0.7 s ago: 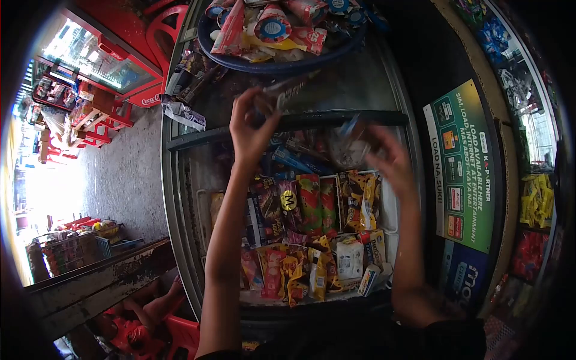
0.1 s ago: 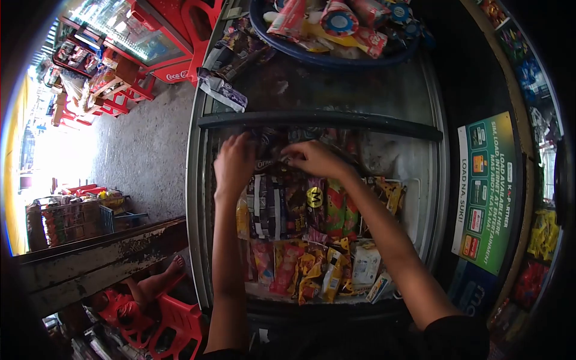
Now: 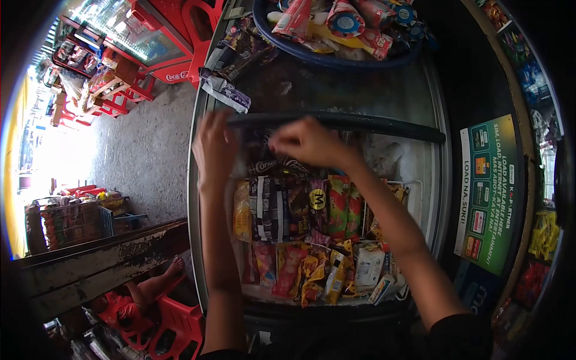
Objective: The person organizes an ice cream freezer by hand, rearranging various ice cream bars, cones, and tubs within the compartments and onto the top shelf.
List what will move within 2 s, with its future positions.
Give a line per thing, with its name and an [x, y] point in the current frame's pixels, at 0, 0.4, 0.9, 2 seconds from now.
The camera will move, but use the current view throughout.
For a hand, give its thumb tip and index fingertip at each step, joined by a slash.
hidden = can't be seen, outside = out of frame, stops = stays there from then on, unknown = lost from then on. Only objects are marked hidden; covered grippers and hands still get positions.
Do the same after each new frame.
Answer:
purple and white ice cream bar: [226, 91] [234, 97] [262, 209] hidden
purple and white ice cream bar: [219, 58] [219, 58] [223, 50] [244, 205]
dark purple and gold ice cream bar: [246, 40] [246, 40] [246, 40] [258, 218]
left hand: [228, 129]/[231, 103] [210, 102]/[216, 78] [226, 64]/[210, 60] [240, 224]/[226, 219]
right hand: [282, 144]/[272, 136] [257, 80]/[242, 64] [298, 165]/[295, 150] [263, 238]/[263, 222]

